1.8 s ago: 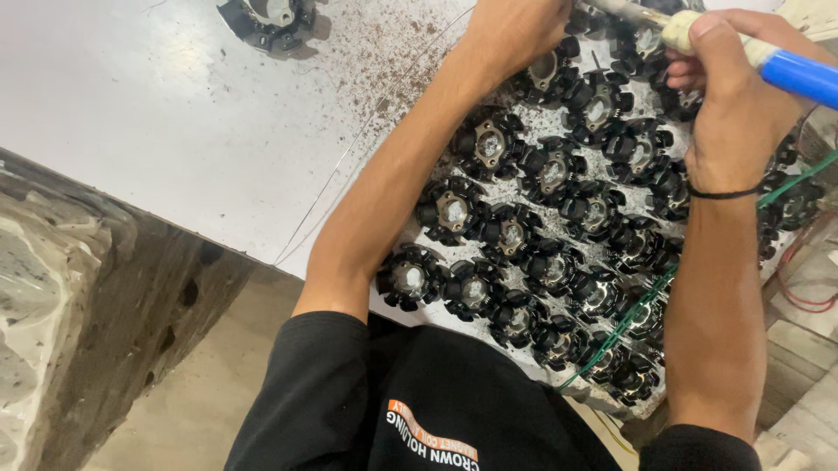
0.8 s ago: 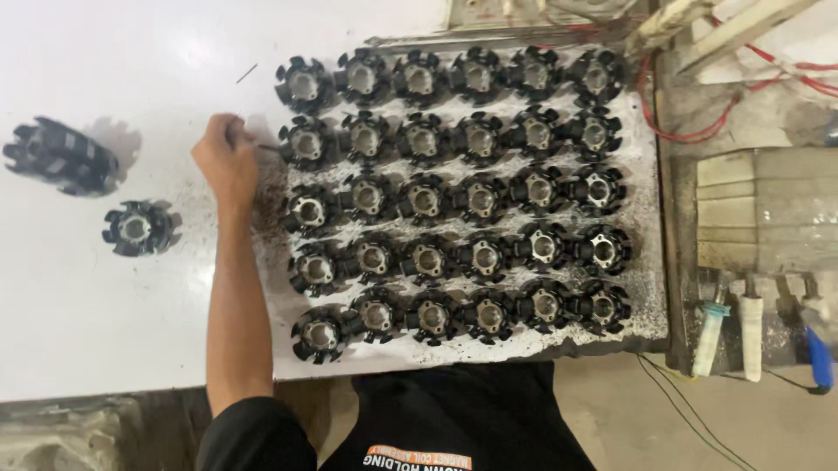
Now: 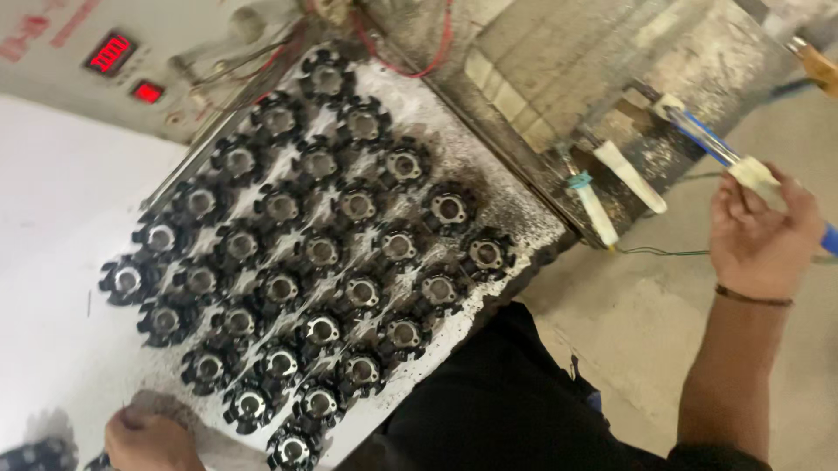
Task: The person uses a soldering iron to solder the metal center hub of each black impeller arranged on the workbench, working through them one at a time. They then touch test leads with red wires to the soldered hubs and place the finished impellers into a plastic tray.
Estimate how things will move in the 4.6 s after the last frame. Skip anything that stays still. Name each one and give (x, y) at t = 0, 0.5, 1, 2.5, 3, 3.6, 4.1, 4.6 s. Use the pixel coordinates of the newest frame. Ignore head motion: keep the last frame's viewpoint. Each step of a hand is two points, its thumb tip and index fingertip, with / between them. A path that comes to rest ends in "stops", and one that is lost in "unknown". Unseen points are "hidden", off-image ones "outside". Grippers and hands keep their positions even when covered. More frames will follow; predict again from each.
soldering iron with blue handle: (759, 181) (659, 118) stops
test probes with red wires: hidden hidden outside outside (576, 17) (673, 223) (556, 257) (540, 257)
left hand: (132, 412)/(125, 401) (142, 420)/(138, 411) (151, 417)/(146, 414) (141, 418)/(135, 411) (155, 430)/(156, 419) (158, 429)/(153, 419) (157, 429)/(154, 419) (159, 422)/(149, 416)
right hand: (788, 186)/(761, 172) (684, 89)/(668, 88) outside outside unknown

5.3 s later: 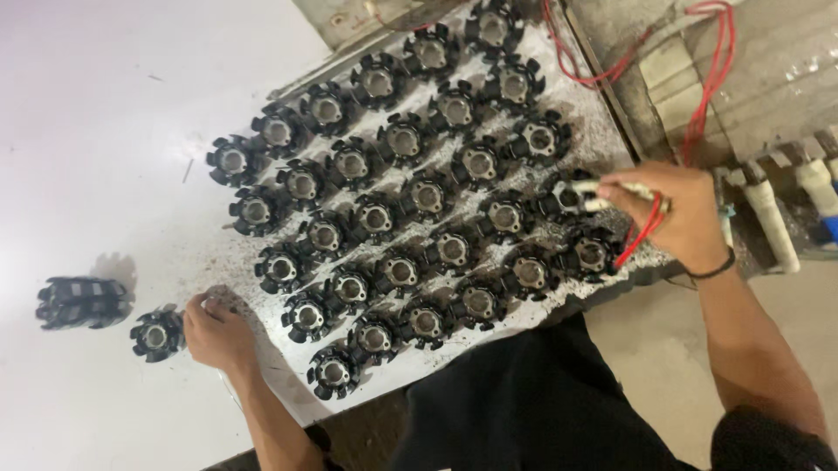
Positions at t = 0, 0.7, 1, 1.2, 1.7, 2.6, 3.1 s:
test probes with red wires: (642, 212) (622, 117) (570, 100) (587, 80) (540, 38) (507, 104) (538, 169)
right hand: (604, 187)/(609, 174) (568, 97)/(572, 86) (538, 77)/(545, 70) (547, 56)/(550, 48) (515, 14)/(522, 8) (479, 97)/(483, 87) (508, 160)/(512, 149)

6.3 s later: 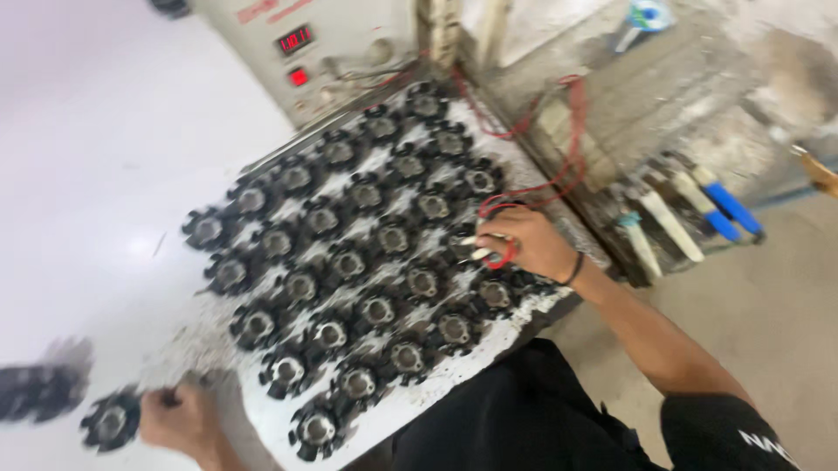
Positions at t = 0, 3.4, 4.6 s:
test probes with red wires: (501, 249) (531, 301) (538, 287)
right hand: (482, 246)/(483, 236) (515, 296)/(517, 287) (526, 283)/(527, 274)

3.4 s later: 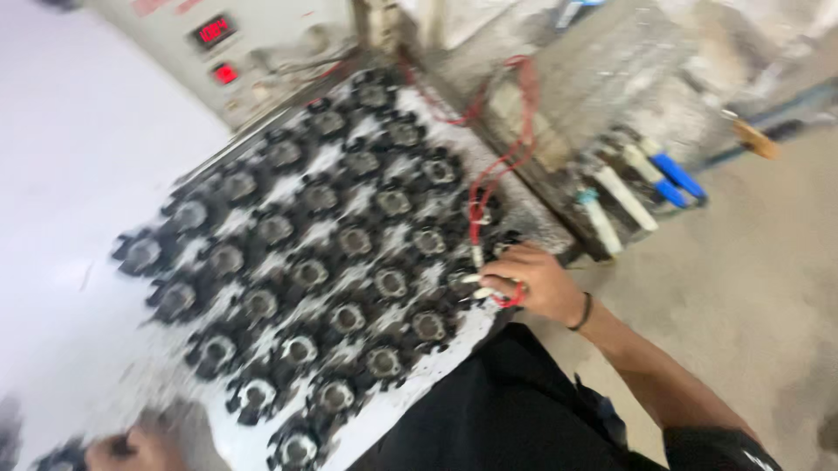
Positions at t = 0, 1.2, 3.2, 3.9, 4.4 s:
test probes with red wires: (501, 288) (507, 272) (511, 270) (483, 308) (468, 321)
right hand: (486, 285)/(487, 275) (495, 270)/(495, 260) (500, 267)/(502, 257) (469, 310)/(466, 297) (451, 322)/(452, 313)

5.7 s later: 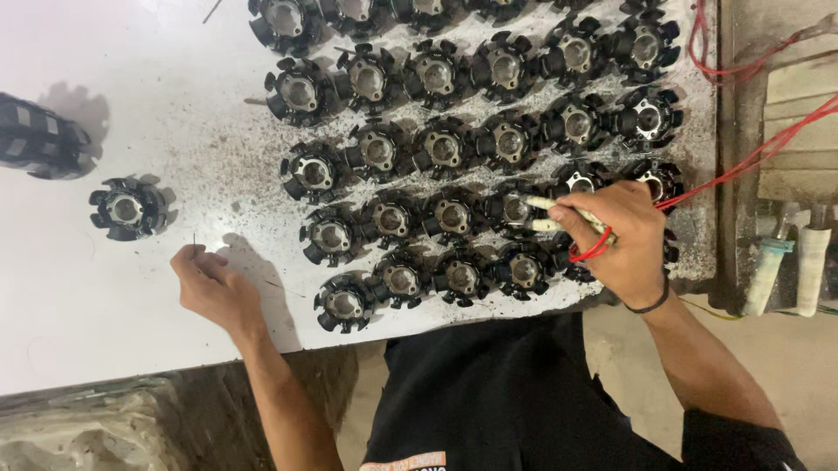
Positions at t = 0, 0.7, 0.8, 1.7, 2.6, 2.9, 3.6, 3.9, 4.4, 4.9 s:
test probes with red wires: (589, 229) (623, 211) (601, 172) (564, 90) outside outside (487, 86) (509, 158) (507, 213) (502, 231)
thin solder wire: (195, 243) (205, 234) (205, 233) (206, 233) (207, 229) stops
left hand: (201, 262)/(199, 247) (209, 253)/(208, 241) (210, 253)/(208, 242) (208, 250)/(208, 242) (212, 247)/(206, 237) stops
right hand: (556, 214)/(566, 206) (576, 184)/(578, 169) (568, 155)/(571, 145) (535, 60)/(542, 51) outside outside (454, 69)/(460, 53) (472, 147)/(478, 133) (481, 201)/(484, 187) (473, 236)/(476, 219)

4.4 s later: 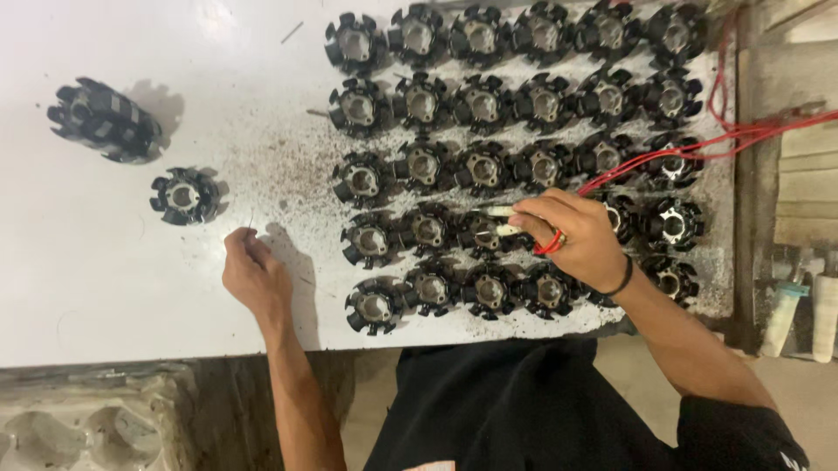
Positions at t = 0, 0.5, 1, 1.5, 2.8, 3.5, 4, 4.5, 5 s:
test probes with red wires: (540, 233) (534, 248) (544, 316) (540, 311) (484, 241) (487, 134) (474, 101) (451, 55) (399, 43)
right hand: (515, 220)/(519, 207) (506, 251)/(511, 235) (520, 303)/(527, 292) (511, 309)/(518, 292) (451, 220)/(454, 208) (450, 121)/(455, 114) (445, 73)/(450, 66) (431, 23)/(441, 19) (366, 23)/(375, 18)

